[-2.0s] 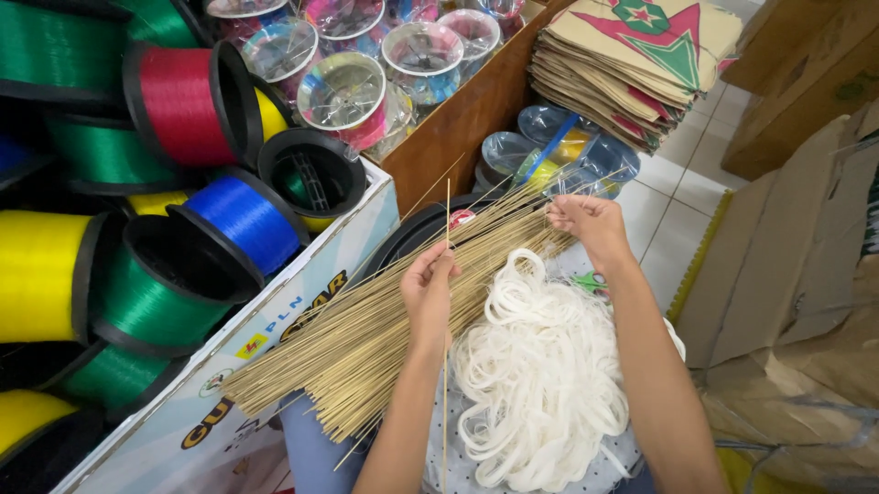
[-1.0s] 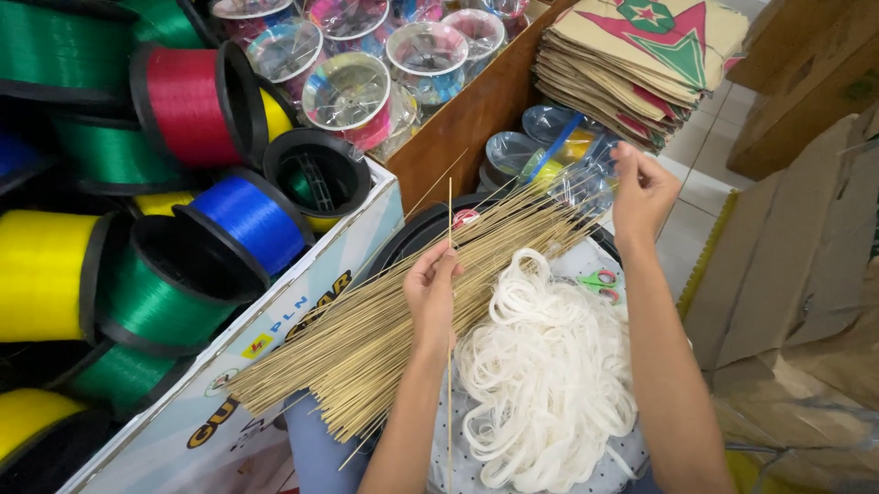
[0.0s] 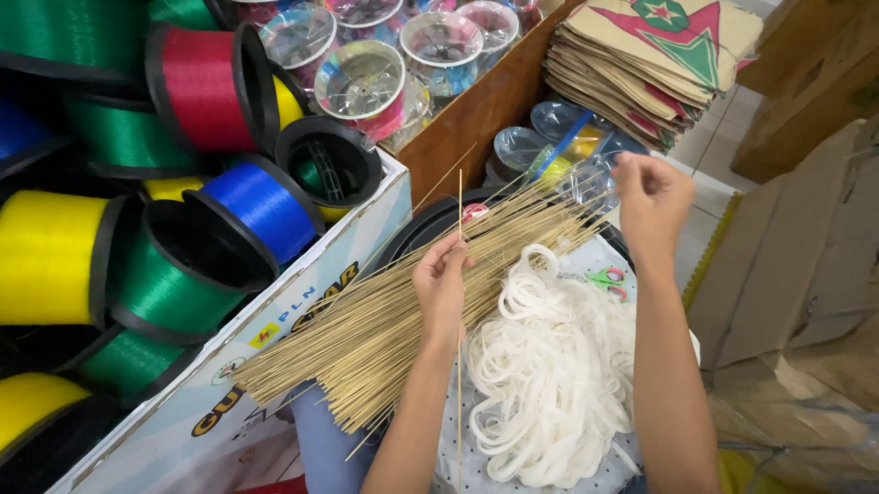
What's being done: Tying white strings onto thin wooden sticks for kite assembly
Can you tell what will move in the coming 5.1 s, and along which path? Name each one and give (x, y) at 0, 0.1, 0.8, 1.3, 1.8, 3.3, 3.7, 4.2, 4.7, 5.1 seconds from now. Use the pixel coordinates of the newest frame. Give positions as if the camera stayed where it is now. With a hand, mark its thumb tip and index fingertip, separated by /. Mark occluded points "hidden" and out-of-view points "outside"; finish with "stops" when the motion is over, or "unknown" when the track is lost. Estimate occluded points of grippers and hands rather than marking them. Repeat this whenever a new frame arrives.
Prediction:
long thin wooden spar stick: hidden hidden hidden (454, 254) (472, 246) (518, 218) (537, 207) (555, 196) (578, 187) (588, 180)
right hand: (622, 157)/(610, 162) (633, 167)/(620, 174) (564, 191)/(555, 188) (562, 196)/(560, 196) (586, 182)/(593, 181) (559, 190)/(606, 156) (565, 185)/(587, 165) (566, 182)/(581, 172) (588, 176)/(622, 158) (574, 179)/(623, 153)

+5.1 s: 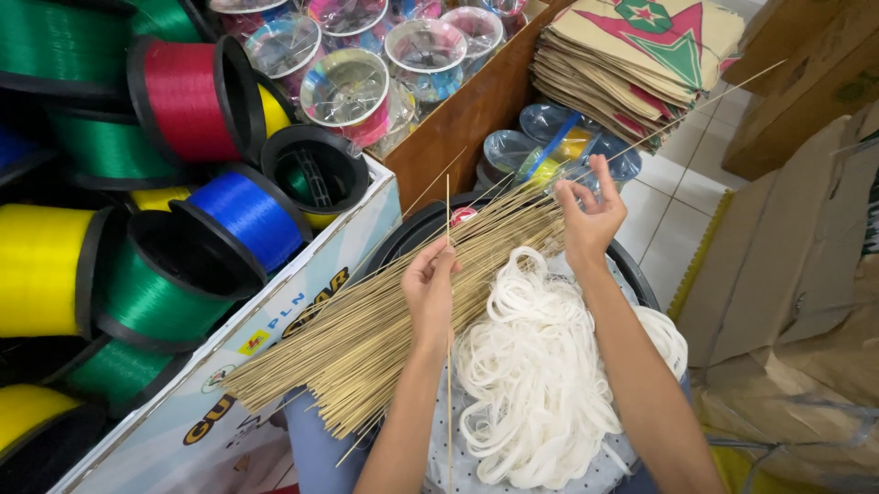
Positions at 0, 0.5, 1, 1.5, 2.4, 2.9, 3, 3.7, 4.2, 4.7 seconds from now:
thin wooden spine stick: (449, 329) (450, 330) (450, 329) (449, 329) (453, 314) stops
long thin wooden spar stick: (571, 182) (617, 151) (613, 141) (597, 142) (631, 171) (717, 195) (633, 183) (533, 206) (479, 227) (471, 231)
left hand: (454, 251)/(448, 237) (454, 251)/(448, 236) (451, 251)/(447, 237) (452, 249)/(448, 235) (469, 251)/(469, 234) (469, 257)/(473, 238) (469, 258)/(471, 240) (478, 262)/(479, 241) (476, 261)/(476, 241) (473, 257)/(473, 238)
right hand: (558, 182)/(604, 155) (545, 193)/(618, 147) (556, 177)/(603, 136) (571, 157)/(610, 112) (644, 175)/(636, 157) (715, 221)/(697, 216) (634, 189)/(632, 175) (533, 208)/(526, 206) (509, 230)/(499, 228) (502, 237)/(494, 235)

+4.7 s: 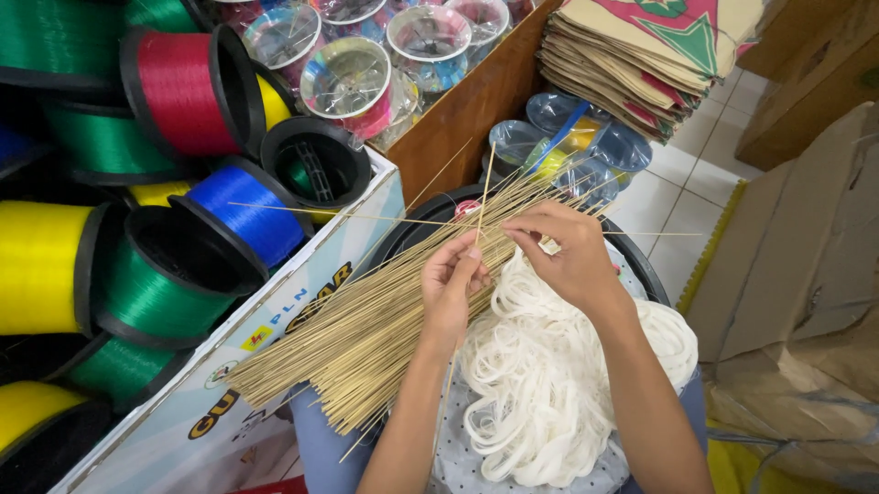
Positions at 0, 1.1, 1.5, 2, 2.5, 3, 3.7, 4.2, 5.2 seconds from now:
thin wooden spine stick: (461, 309) (461, 309) (465, 308) (466, 310) (467, 310) (467, 311) (471, 310) (469, 300) (486, 305)
long thin wooden spar stick: (475, 225) (477, 226) (481, 225) (480, 225) (480, 226) (479, 227) (482, 227) (485, 224) (508, 238)
left hand: (478, 251)/(477, 231) (477, 247)/(475, 227) (480, 249)/(477, 228) (479, 248)/(477, 230) (479, 246)/(476, 231) (480, 246)/(478, 233) (482, 238)/(483, 227) (476, 238)/(478, 227) (499, 249)/(501, 239)
right hand: (508, 231)/(499, 229) (509, 229)/(498, 232) (511, 229)/(500, 231) (513, 229)/(502, 229) (511, 230)/(503, 232) (511, 232)/(502, 235) (517, 231)/(506, 230) (503, 285)/(495, 289) (515, 225)/(511, 221)

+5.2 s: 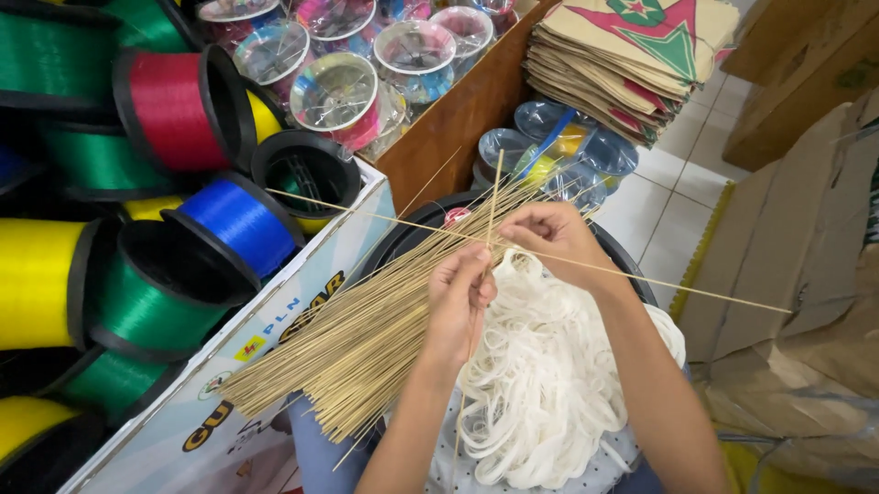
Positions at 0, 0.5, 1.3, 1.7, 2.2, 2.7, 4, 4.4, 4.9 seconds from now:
thin wooden spine stick: (475, 310) (477, 309) (477, 317) (472, 313) (478, 321) (487, 319) (478, 314) (481, 319) (499, 337)
long thin wooden spar stick: (494, 244) (502, 248) (504, 253) (497, 244) (508, 257) (524, 269) (506, 249) (522, 267) (544, 291)
single thin white string: (501, 236) (487, 226) (525, 187) (528, 309) (543, 216) (538, 177) (558, 322) (565, 245) (522, 208)
left hand: (486, 254)/(488, 245) (489, 259)/(491, 251) (505, 267)/(510, 261) (485, 254)/(487, 245) (502, 268)/(504, 260) (517, 276)/(521, 273) (501, 261)/(504, 252) (510, 277)/(513, 272) (536, 305)/(545, 297)
right hand: (501, 231)/(497, 227) (483, 221)/(479, 215) (531, 190)/(520, 193) (541, 315)/(518, 313) (547, 225)/(537, 216) (536, 179)/(531, 174) (571, 327)/(548, 317) (570, 250)/(553, 241) (523, 200)/(511, 199)

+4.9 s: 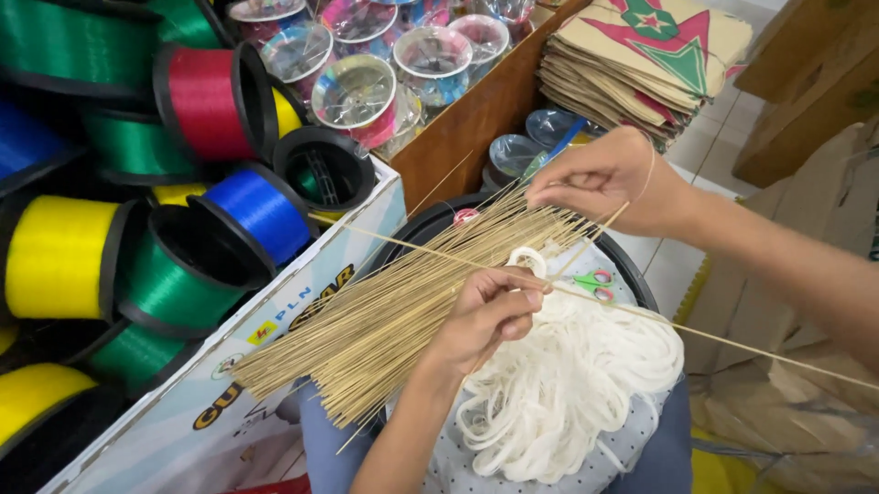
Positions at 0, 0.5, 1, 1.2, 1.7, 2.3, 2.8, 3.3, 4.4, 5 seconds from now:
thin wooden spine stick: (504, 327) (502, 329) (481, 290) (480, 270) (464, 255) (482, 276) (501, 282) (494, 262) (528, 285) (533, 276)
long thin wooden spar stick: (549, 284) (538, 282) (522, 235) (523, 207) (503, 194) (530, 233) (549, 236) (534, 197) (564, 203) (561, 200)
single thin white string: (532, 202) (550, 234) (573, 313) (562, 281) (542, 212) (532, 171) (546, 155) (552, 241) (613, 232) (606, 233)
left hand: (541, 296)/(549, 290) (545, 296)/(543, 296) (520, 247)/(521, 230) (521, 219)/(522, 205) (499, 200)/(501, 181) (524, 229)/(529, 228) (542, 238)/(546, 242) (524, 203)/(529, 205) (561, 216)/(564, 209) (563, 200)/(565, 197)
right hand: (533, 194)/(522, 192) (556, 246)/(548, 234) (578, 315)/(560, 309) (567, 283)/(551, 279) (543, 215)/(532, 212) (528, 170)/(522, 168) (548, 152)/(540, 157) (570, 256)/(571, 262) (640, 250)/(632, 241) (619, 255)/(611, 241)

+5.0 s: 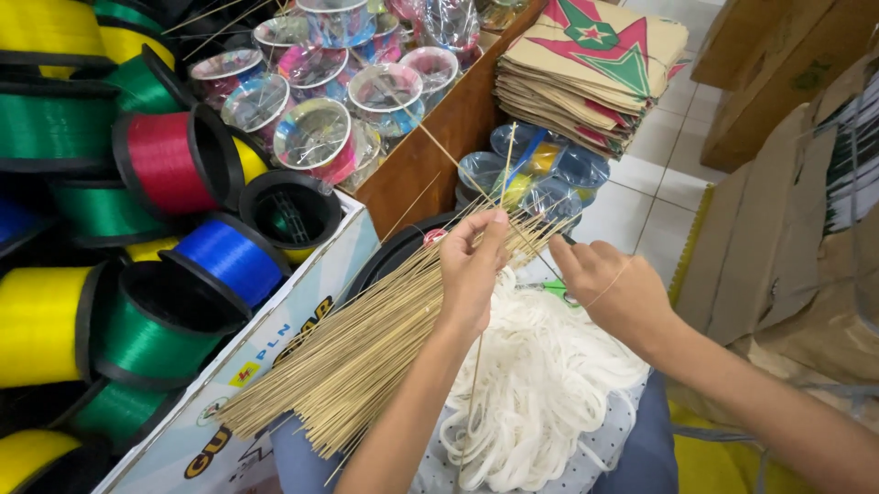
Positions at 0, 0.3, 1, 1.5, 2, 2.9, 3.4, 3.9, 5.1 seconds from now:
thin wooden spine stick: (488, 291) (482, 290) (474, 288) (478, 296) (473, 301) (448, 277) (449, 283) (459, 284) (468, 268)
long thin wooden spar stick: (504, 217) (496, 212) (478, 208) (500, 226) (509, 233) (458, 198) (470, 209) (503, 222) (487, 191)
single thin white string: (555, 242) (548, 250) (548, 209) (530, 185) (490, 156) (482, 211) (514, 195) (487, 143) (523, 249)
left hand: (504, 217)/(508, 214) (495, 213)/(498, 212) (484, 212)/(489, 210) (498, 230)/(502, 224) (506, 237)/(511, 232) (456, 203)/(463, 201) (469, 216)/(473, 208) (498, 226)/(505, 229) (488, 199)/(493, 191)
right hand: (569, 261)/(560, 249) (553, 256)/(540, 250) (550, 210)/(546, 205) (526, 186)/(524, 180) (490, 152)/(487, 149) (482, 215)/(475, 213) (513, 199)/(501, 193) (486, 148)/(495, 159) (523, 248)/(519, 246)

